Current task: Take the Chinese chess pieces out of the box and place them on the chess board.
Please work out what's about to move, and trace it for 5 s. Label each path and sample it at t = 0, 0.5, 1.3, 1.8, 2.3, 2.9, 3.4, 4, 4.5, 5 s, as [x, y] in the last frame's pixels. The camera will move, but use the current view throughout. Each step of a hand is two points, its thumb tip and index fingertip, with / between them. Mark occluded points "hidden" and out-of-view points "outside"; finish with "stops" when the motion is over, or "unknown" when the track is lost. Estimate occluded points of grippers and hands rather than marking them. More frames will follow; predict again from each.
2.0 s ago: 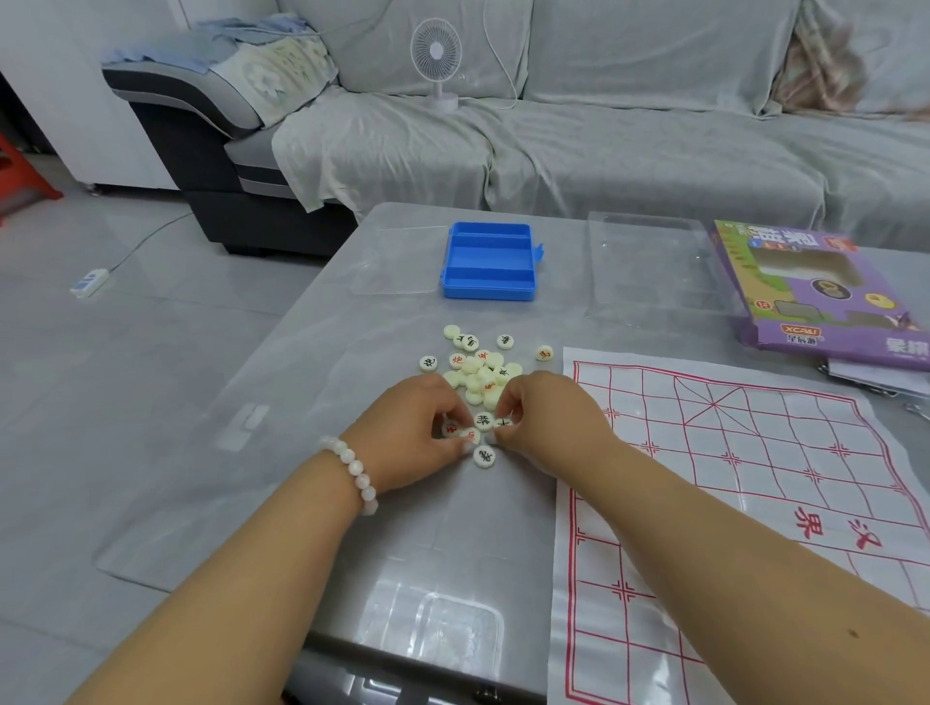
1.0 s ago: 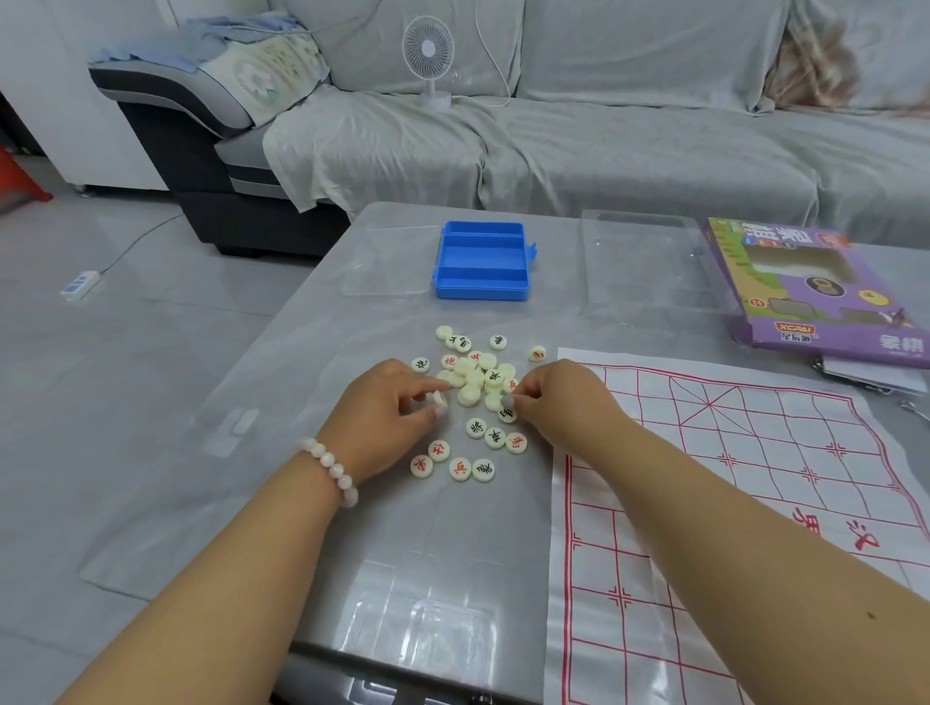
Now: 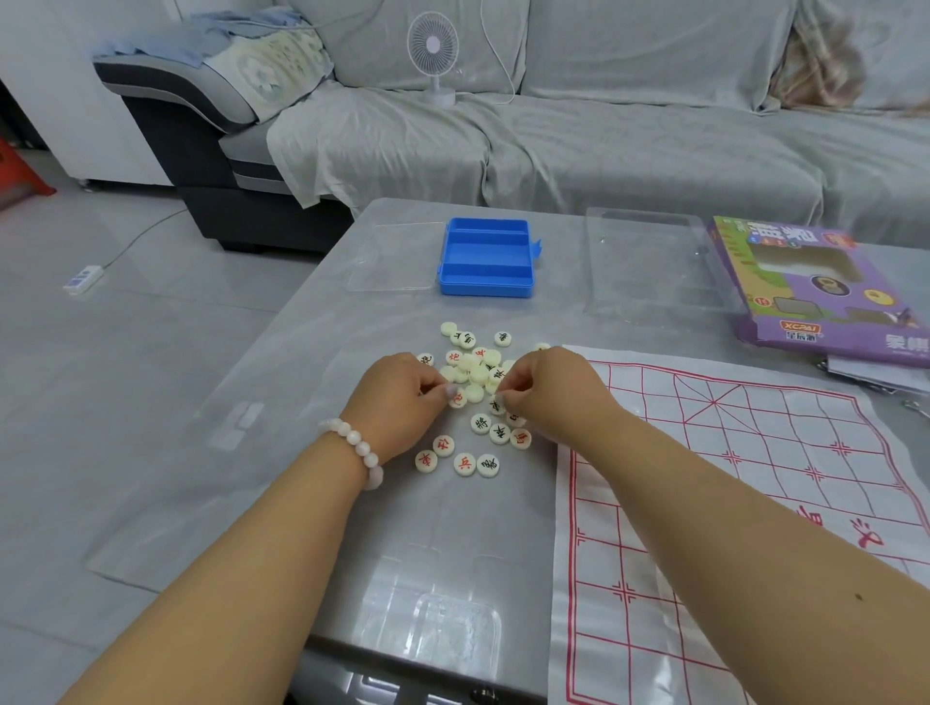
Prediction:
left hand: [454, 379]/[446, 396] [488, 388]/[467, 383] [428, 368]/[435, 350] [433, 360]/[437, 356] [462, 377]/[461, 356] [430, 358]/[427, 362] [470, 365]/[466, 367] [389, 355]/[392, 367] [453, 349]/[461, 333] [469, 330]/[464, 337]
right hand: [506, 388]/[500, 394] [525, 382]/[529, 368] [500, 378]/[496, 360] [514, 363]/[503, 364] [501, 382]/[491, 366] [497, 377]/[492, 373] [492, 393]/[489, 380] [490, 382]/[505, 403] [499, 358]/[498, 339] [494, 342]/[495, 339]

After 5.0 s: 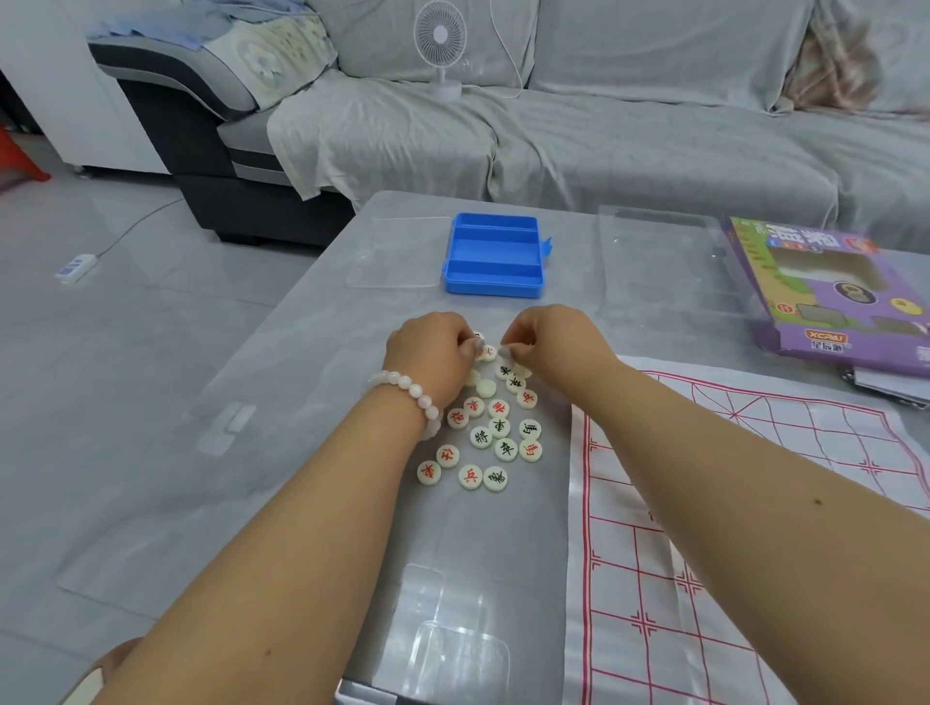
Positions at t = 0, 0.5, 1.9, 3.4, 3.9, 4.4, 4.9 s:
left hand: [477, 332]/[471, 339] [459, 340]/[462, 343] [490, 383]/[490, 385] [470, 383]/[471, 377] [447, 334]/[451, 317] [456, 346]/[463, 341] [452, 349]/[429, 351]
right hand: [502, 345]/[503, 342] [528, 330]/[522, 331] [551, 362]/[550, 361] [518, 329]/[495, 323] [507, 339]/[473, 324] [486, 333]/[443, 318] [455, 335]/[457, 326]

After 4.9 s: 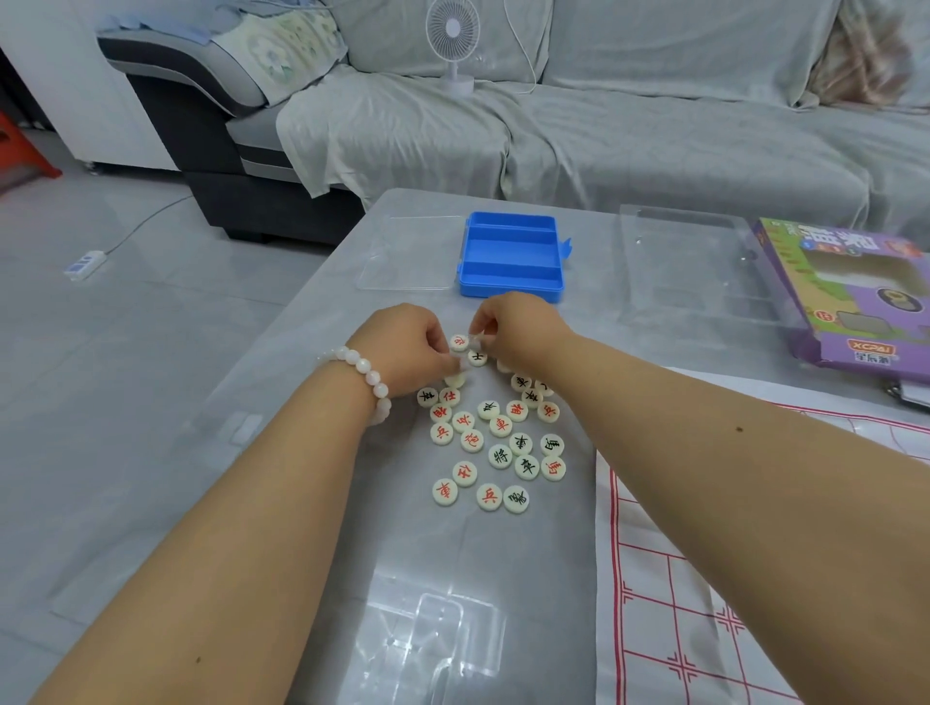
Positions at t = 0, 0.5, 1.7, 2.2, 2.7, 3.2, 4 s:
round chess piece, red character: [459, 343] [459, 343] [437, 340] [394, 378] [404, 425] [419, 432] [694, 554]
round chess piece, red cannon: [501, 426] [501, 426] [501, 426] [501, 426] [498, 429] [497, 428] [691, 496]
left hand: [467, 357]/[443, 359] [408, 331]/[402, 333] [443, 338]/[437, 328] [399, 374]/[390, 372] [419, 421]/[405, 414] [431, 427]/[419, 417] [700, 543]/[675, 515]
right hand: [470, 341]/[472, 332] [468, 347]/[472, 337] [497, 321]/[490, 312] [516, 428]/[491, 409] [514, 424]/[485, 417] [504, 432]/[492, 413] [710, 517]/[692, 484]

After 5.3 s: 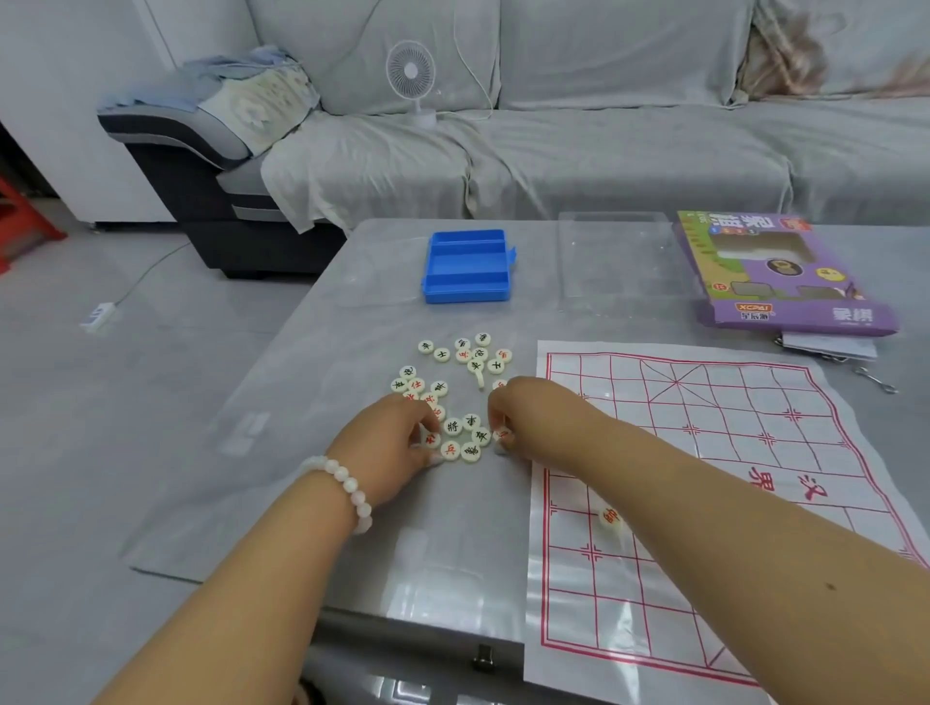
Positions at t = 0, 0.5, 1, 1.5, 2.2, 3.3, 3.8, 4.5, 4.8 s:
round chess piece, red soldier: [450, 449] [450, 450] [503, 425] [685, 566] [677, 574] stops
round chess piece, red horse: [501, 436] hidden hidden hidden [713, 577] stops
round chess piece, red advisor: [432, 439] [422, 446] [420, 449] [604, 546] [613, 553] stops
round chess piece, red soldier: [409, 451] [409, 451] [409, 451] [409, 451] hidden [401, 429] hidden hidden hidden
left hand: [443, 450]/[439, 431] [429, 441]/[421, 436] [427, 443]/[421, 437] [617, 530]/[615, 515] [459, 432]/[441, 430] [400, 421]/[406, 416] [420, 406]/[405, 399] [423, 402]/[417, 388] [425, 402]/[423, 387]
right hand: [496, 435]/[493, 417] [451, 437]/[445, 424] [495, 425]/[490, 416] [676, 561]/[656, 544] [568, 437]/[572, 422] [500, 383]/[489, 362] [462, 402]/[444, 390] [446, 408]/[438, 400] [444, 404]/[438, 399]

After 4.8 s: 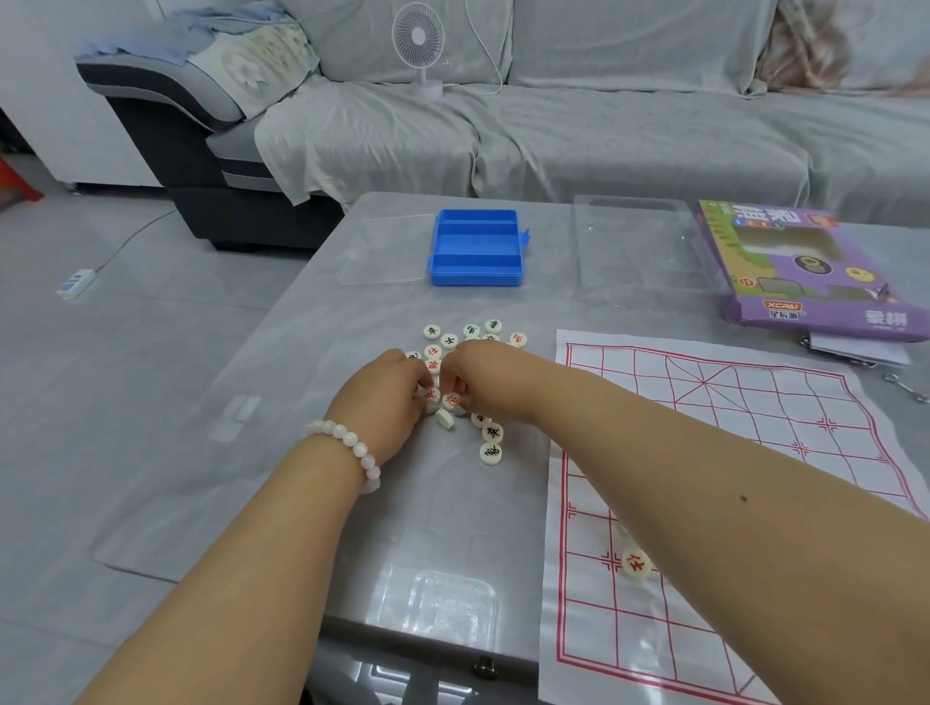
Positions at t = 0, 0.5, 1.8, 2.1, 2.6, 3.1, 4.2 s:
round chess piece, red cannon: [452, 401] [535, 381] hidden hidden hidden hidden hidden
round chess piece, red character: [432, 394] [441, 372] hidden hidden hidden hidden hidden
round chess piece, red soldier: [472, 343] [472, 343] [472, 343] [472, 343] hidden hidden [453, 339]
round chess piece, red character: hidden hidden [448, 379] [445, 379] [420, 371] hidden [421, 361]
left hand: [432, 391]/[429, 375] [449, 370]/[436, 353] [452, 401]/[449, 388] [453, 379]/[439, 359] [419, 370]/[415, 355] [433, 365]/[423, 351] [424, 352]/[415, 345]
right hand: [452, 394]/[445, 388] [532, 386]/[517, 368] [534, 345]/[534, 339] [520, 344]/[502, 319] [477, 331]/[470, 317] [477, 339]/[482, 336] [458, 329]/[459, 320]

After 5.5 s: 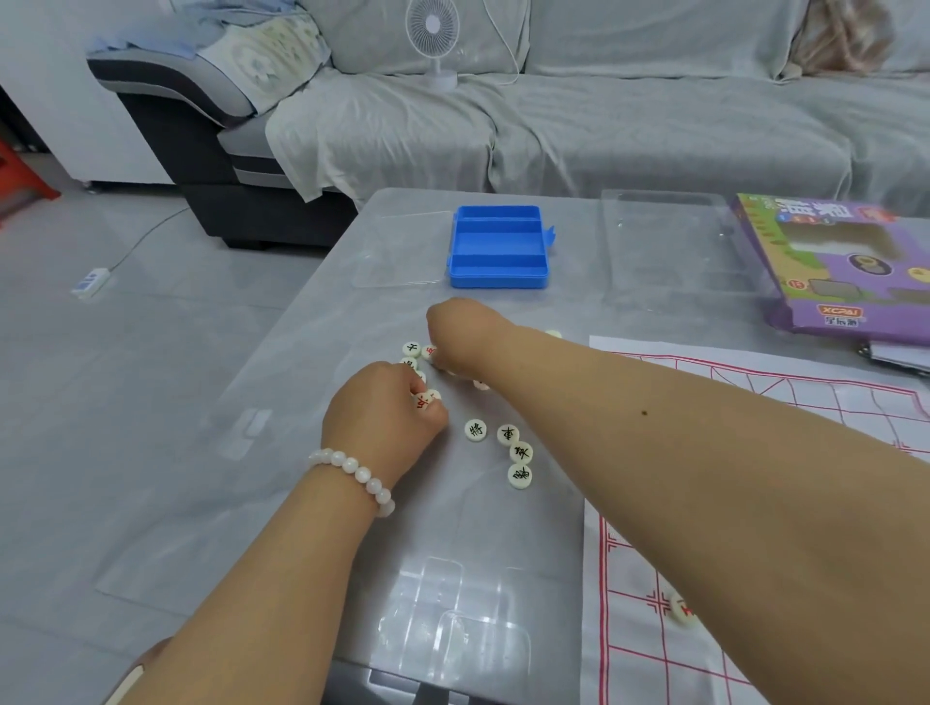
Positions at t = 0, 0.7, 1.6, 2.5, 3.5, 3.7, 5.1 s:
round chess piece, red character: hidden [262, 372] [262, 372] [262, 372] [284, 363] [406, 353] hidden
round chess piece, red soldier: [430, 352] [458, 366] [458, 366] [458, 366] [455, 357] [518, 345] hidden
round chess piece, red character: [424, 400] [523, 448] [731, 607] hidden hidden hidden hidden
left hand: [430, 390]/[419, 400] [534, 446]/[526, 450] [741, 598]/[740, 562] [414, 401]/[398, 392] [294, 354]/[279, 353] [424, 345]/[415, 343] [738, 579]/[717, 545]
right hand: [436, 338]/[438, 334] [530, 377]/[530, 374] [839, 636]/[844, 612] [482, 377]/[482, 357] [445, 354]/[463, 345] [502, 349]/[515, 337] [780, 599]/[743, 552]

